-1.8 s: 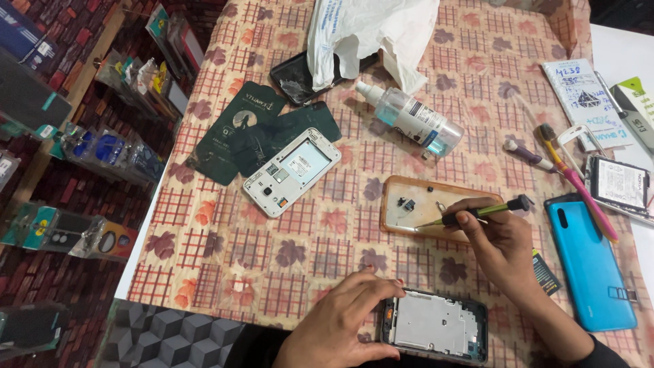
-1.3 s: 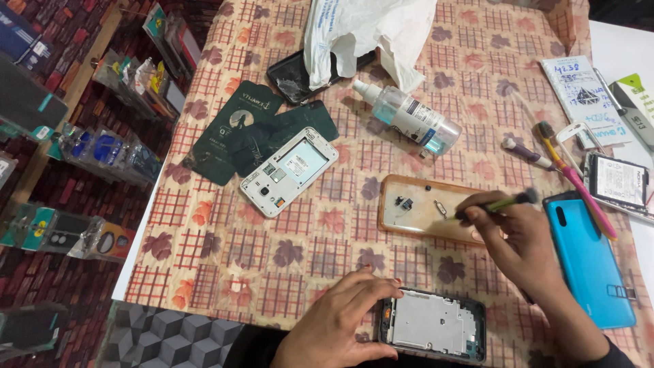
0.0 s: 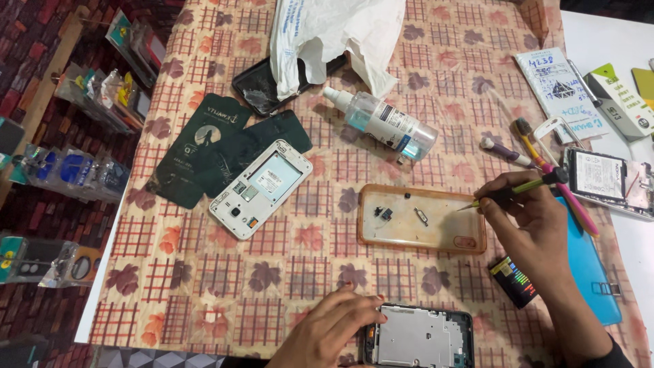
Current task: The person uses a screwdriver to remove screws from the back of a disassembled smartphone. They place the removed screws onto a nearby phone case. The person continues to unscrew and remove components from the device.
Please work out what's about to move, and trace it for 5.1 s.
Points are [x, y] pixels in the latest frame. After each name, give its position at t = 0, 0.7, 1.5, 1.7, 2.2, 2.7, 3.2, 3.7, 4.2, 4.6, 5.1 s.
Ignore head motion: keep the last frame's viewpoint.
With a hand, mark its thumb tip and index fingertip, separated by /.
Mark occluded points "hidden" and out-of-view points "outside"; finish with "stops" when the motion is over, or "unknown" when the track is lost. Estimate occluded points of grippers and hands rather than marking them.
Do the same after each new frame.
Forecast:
green and black precision screwdriver: [513, 191] [506, 209] [482, 234] [431, 259] [406, 262] stops
left hand: [382, 356]/[377, 316] [378, 351]/[374, 322] outside/[377, 309] [388, 365]/[378, 301] [384, 360]/[377, 285] stops
right hand: [486, 203]/[495, 187] [488, 233]/[485, 222] [468, 252]/[471, 212] [422, 282]/[424, 236] [401, 284]/[402, 241] stops

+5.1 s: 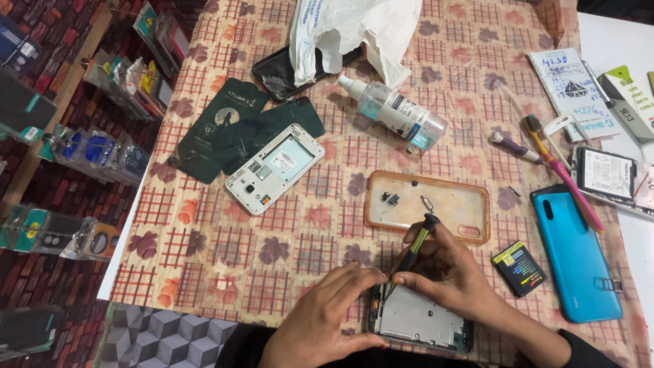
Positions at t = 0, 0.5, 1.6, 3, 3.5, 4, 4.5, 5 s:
green and black precision screwdriver: [410, 257] [411, 257] [399, 300] [406, 283] [408, 294] [410, 288] [394, 288] [405, 274]
left hand: [387, 347]/[382, 276] [385, 348]/[381, 277] [382, 338]/[372, 268] [383, 335]/[373, 268] [384, 336]/[370, 269] [381, 338]/[367, 266] [381, 337]/[366, 280] [381, 336]/[362, 293]
right hand: [402, 277]/[407, 238] [403, 279]/[408, 240] [409, 320]/[420, 300] [413, 301]/[426, 273] [419, 306]/[427, 288] [395, 310]/[435, 273] [395, 306]/[414, 282] [395, 290]/[440, 253]

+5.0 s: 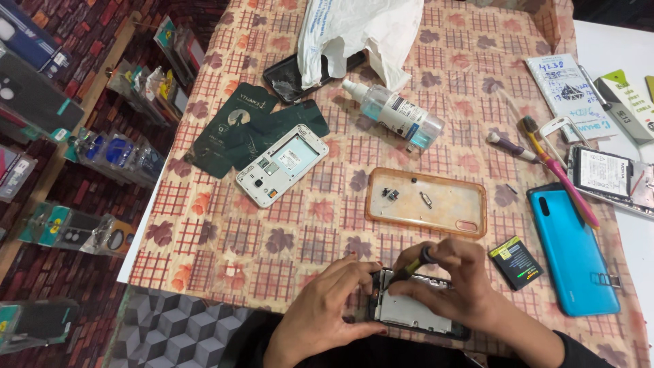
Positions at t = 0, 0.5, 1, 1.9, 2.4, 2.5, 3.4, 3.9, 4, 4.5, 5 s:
green and black precision screwdriver: [407, 271] [413, 265] [410, 266] [458, 195] [465, 193] [467, 191] [466, 188] [468, 206] [453, 231] [412, 267] [413, 268]
left hand: [383, 333]/[365, 291] [384, 335]/[373, 284] [376, 310]/[371, 299] [381, 216]/[388, 205] [374, 216]/[385, 201] [368, 215]/[381, 199] [364, 215]/[376, 198] [374, 225]/[372, 214] [380, 252]/[372, 232] [394, 347]/[382, 275] [397, 345]/[382, 279]
right hand: [397, 288]/[439, 250] [406, 279]/[446, 239] [402, 282]/[442, 238] [447, 200]/[495, 173] [456, 201]/[508, 175] [460, 198]/[513, 176] [456, 194]/[511, 177] [460, 215]/[517, 183] [447, 240]/[497, 199] [408, 283]/[439, 238] [409, 285]/[440, 243]

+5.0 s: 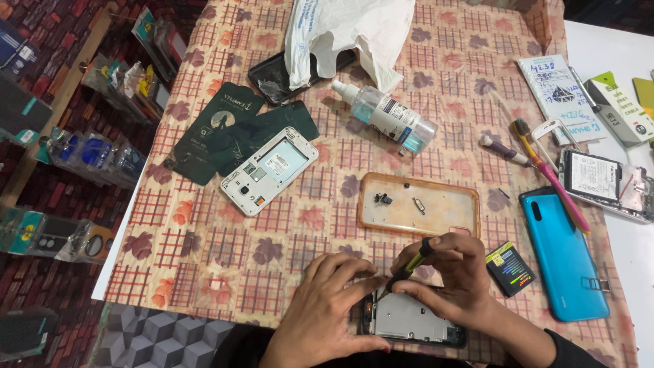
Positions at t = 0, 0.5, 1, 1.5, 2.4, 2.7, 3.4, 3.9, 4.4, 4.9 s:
green and black precision screwdriver: [405, 272] [404, 273] [404, 281] [399, 296] [400, 298] [402, 301] [397, 302] [395, 299] [460, 220] [449, 222]
right hand: [400, 289]/[432, 247] [399, 291]/[431, 249] [399, 301]/[432, 260] [406, 312]/[424, 289] [394, 314]/[414, 276] [409, 305]/[392, 291] [398, 320]/[407, 298] [388, 316]/[413, 297] [452, 228]/[508, 184] [438, 232]/[486, 188]

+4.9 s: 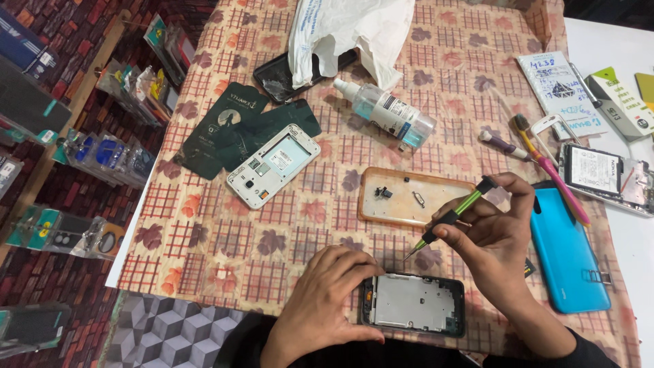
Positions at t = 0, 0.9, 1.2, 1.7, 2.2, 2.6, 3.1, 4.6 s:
green and black precision screwdriver: [451, 218] [450, 215] [458, 195] [425, 209] [420, 210] [448, 213] [513, 277] [515, 290]
left hand: [384, 345]/[373, 272] [381, 345]/[376, 272] [384, 343]/[378, 277] [387, 328]/[379, 282] [387, 330]/[377, 282] [387, 324]/[381, 277] [409, 319]/[404, 282] [417, 319]/[412, 285]
right hand: [440, 228]/[487, 183] [440, 224]/[485, 179] [448, 206]/[504, 184] [418, 220]/[463, 199] [417, 221]/[460, 203] [439, 222]/[494, 204] [507, 278]/[575, 277] [502, 292]/[573, 293]

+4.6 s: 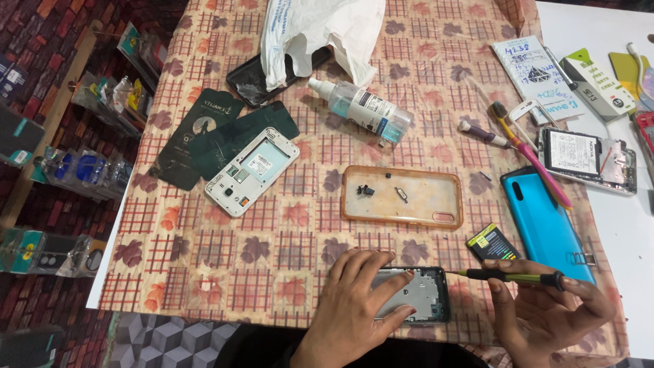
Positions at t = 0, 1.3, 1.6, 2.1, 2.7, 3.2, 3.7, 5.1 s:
green and black precision screwdriver: [505, 276] [506, 279] [506, 279] [506, 280] [503, 278] [476, 254] [486, 260] [472, 253]
right hand: [493, 279]/[561, 275] [496, 280]/[561, 278] [497, 282]/[565, 280] [496, 280]/[563, 278] [492, 279]/[558, 277] [476, 270]/[513, 243] [474, 267]/[522, 244] [463, 269]/[502, 244]

